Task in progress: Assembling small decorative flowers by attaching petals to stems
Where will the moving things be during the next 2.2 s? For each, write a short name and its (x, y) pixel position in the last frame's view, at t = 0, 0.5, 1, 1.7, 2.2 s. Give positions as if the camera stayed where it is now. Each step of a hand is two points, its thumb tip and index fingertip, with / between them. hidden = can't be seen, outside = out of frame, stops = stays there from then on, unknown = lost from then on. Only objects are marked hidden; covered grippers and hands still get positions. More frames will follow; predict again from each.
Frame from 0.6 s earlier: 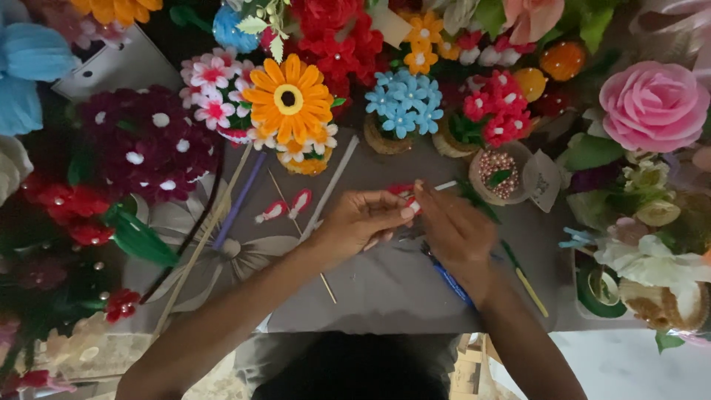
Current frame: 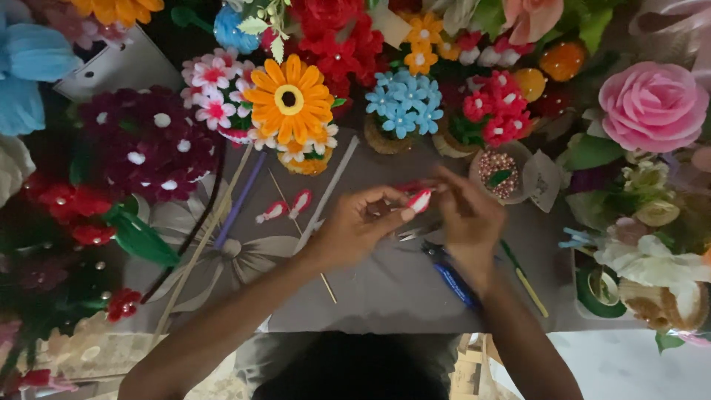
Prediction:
right hand: (437, 186)/(434, 170) (430, 192)/(422, 200) (434, 193)/(422, 195) (429, 196)/(421, 204) (429, 195)/(424, 202)

